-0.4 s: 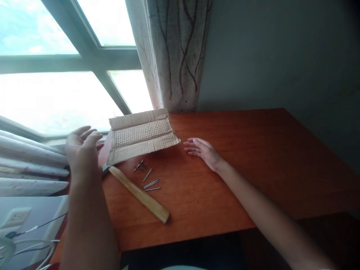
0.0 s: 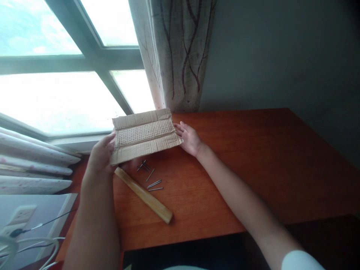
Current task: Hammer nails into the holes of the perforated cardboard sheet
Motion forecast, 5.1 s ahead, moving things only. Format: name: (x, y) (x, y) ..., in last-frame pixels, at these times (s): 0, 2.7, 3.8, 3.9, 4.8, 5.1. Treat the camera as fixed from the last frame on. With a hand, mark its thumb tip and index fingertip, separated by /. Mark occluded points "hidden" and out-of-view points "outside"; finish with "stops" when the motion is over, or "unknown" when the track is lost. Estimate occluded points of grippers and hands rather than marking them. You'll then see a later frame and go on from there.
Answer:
perforated cardboard sheet: (145, 133) (150, 133) (153, 134) (158, 136) (211, 159) (205, 156)
wooden-handled hammer: (139, 191) (239, 151) (240, 158) (238, 156) stops
right hand: (181, 122)/(174, 126) (241, 170)/(245, 165) (234, 155)/(238, 153) (225, 146)/(222, 144) (234, 147)/(229, 144) (229, 144)/(223, 143)

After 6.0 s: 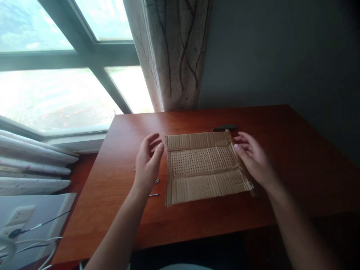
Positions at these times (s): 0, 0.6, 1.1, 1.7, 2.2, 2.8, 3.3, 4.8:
perforated cardboard sheet: (203, 162) (203, 162) (203, 162) (204, 161) (218, 168) (218, 168) (217, 165) (211, 170)
left hand: (166, 146)/(164, 137) (197, 168)/(197, 153) (195, 168)/(198, 154) (176, 150)/(173, 146) (183, 156)/(178, 144) (194, 166)/(199, 156) (195, 165)/(200, 155) (197, 176)/(207, 167)
right hand: (235, 146)/(234, 135) (207, 160)/(199, 148) (206, 161)/(198, 148) (229, 141)/(229, 135) (238, 146)/(238, 138) (239, 146)/(237, 139) (236, 143)/(234, 138) (208, 164)/(199, 154)

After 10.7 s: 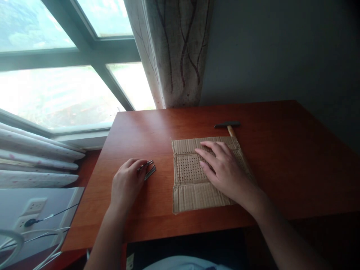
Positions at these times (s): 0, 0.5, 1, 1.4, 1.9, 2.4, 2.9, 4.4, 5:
left hand: (145, 166)/(146, 164) (146, 165)/(147, 165) (146, 164)/(146, 164) (146, 164)/(146, 164) (145, 168)/(146, 166) (146, 169)/(147, 167) (153, 162)/(155, 163) (153, 172)/(155, 169) (155, 177)/(156, 171)

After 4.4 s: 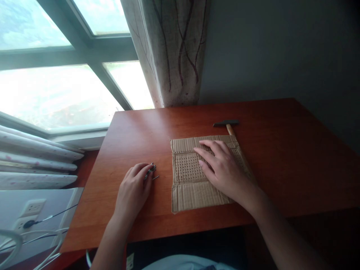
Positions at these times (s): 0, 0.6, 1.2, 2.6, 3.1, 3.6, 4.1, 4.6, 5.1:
bunch of steel nails: (151, 171) (152, 173) (147, 164) (146, 161) stops
single steel nail: hidden hidden hidden hidden hidden hidden (138, 142) (182, 142) (182, 142)
left hand: (152, 172)/(153, 168) (154, 177)/(155, 171) (149, 164)/(149, 162) (140, 160)/(140, 161) (141, 158)/(142, 161) (141, 158)/(141, 161) (139, 147)/(138, 143) (181, 145)/(183, 144) (182, 145)/(183, 145)
right hand: (202, 160)/(194, 150) (202, 160)/(194, 150) (202, 159)/(194, 150) (199, 159)/(190, 150) (198, 159)/(190, 149) (204, 161)/(194, 150) (250, 141)/(246, 132) (234, 144)/(235, 136) (235, 145)/(234, 137)

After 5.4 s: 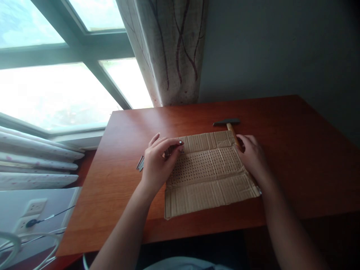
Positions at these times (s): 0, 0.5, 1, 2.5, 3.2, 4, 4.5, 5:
wooden-handled hammer: (241, 150) (241, 150) (241, 150) (241, 150) (241, 150) (251, 149) (240, 158) (230, 157)
right hand: (236, 145)/(235, 136) (236, 145)/(235, 136) (225, 151)/(218, 143) (195, 163)/(190, 153) (237, 144)/(232, 137) (242, 140)/(239, 144) (237, 168)/(238, 173) (226, 166)/(226, 169)

